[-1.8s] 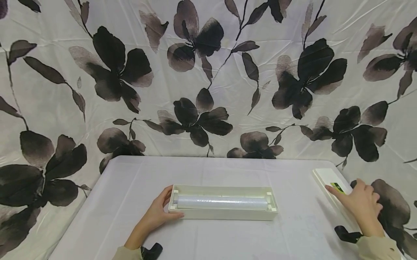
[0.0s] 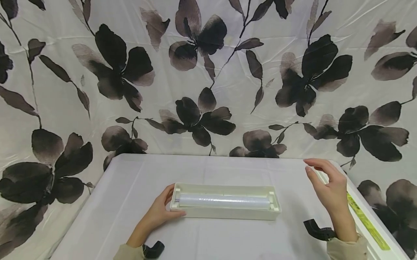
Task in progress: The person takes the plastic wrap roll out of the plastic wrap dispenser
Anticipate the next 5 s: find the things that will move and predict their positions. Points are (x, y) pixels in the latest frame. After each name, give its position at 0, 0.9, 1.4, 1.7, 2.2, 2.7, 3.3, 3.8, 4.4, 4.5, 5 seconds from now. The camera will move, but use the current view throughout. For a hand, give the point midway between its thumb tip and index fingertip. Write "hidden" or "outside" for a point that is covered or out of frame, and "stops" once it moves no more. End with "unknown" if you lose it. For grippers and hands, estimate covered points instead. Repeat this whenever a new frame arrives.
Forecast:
left hand: (178, 196) (180, 207) (179, 198) (179, 198) (179, 198) (180, 202) stops
right hand: (299, 164) (275, 180) (247, 191) (245, 194) (242, 198) (243, 204) (243, 204) (243, 203) stops

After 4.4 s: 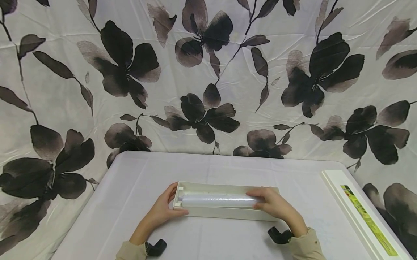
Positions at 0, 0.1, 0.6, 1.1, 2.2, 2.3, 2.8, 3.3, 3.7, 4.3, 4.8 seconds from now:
clear plastic wrap roll: (228, 200) (228, 199) (229, 198) (228, 196) (229, 189) (229, 188) (232, 184) (235, 182) (240, 179) (249, 177) (253, 178)
right hand: (243, 199) (243, 198) (244, 198) (244, 196) (246, 193) (246, 192) (249, 190) (252, 188) (256, 186) (266, 186) (271, 189)

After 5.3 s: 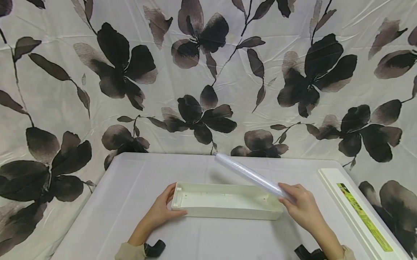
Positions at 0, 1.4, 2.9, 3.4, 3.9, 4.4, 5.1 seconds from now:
clear plastic wrap roll: (256, 178) (280, 178) (310, 189) (316, 195) (321, 202) (324, 206) (323, 207)
right hand: (272, 191) (293, 195) (321, 210) (326, 217) (329, 227) (332, 234) (327, 235)

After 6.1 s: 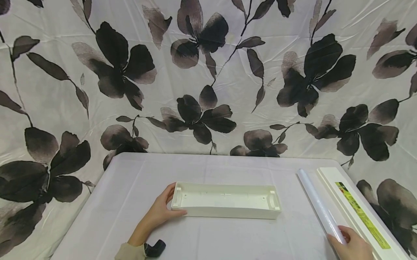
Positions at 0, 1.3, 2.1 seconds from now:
right hand: (327, 234) (325, 225) (324, 203)

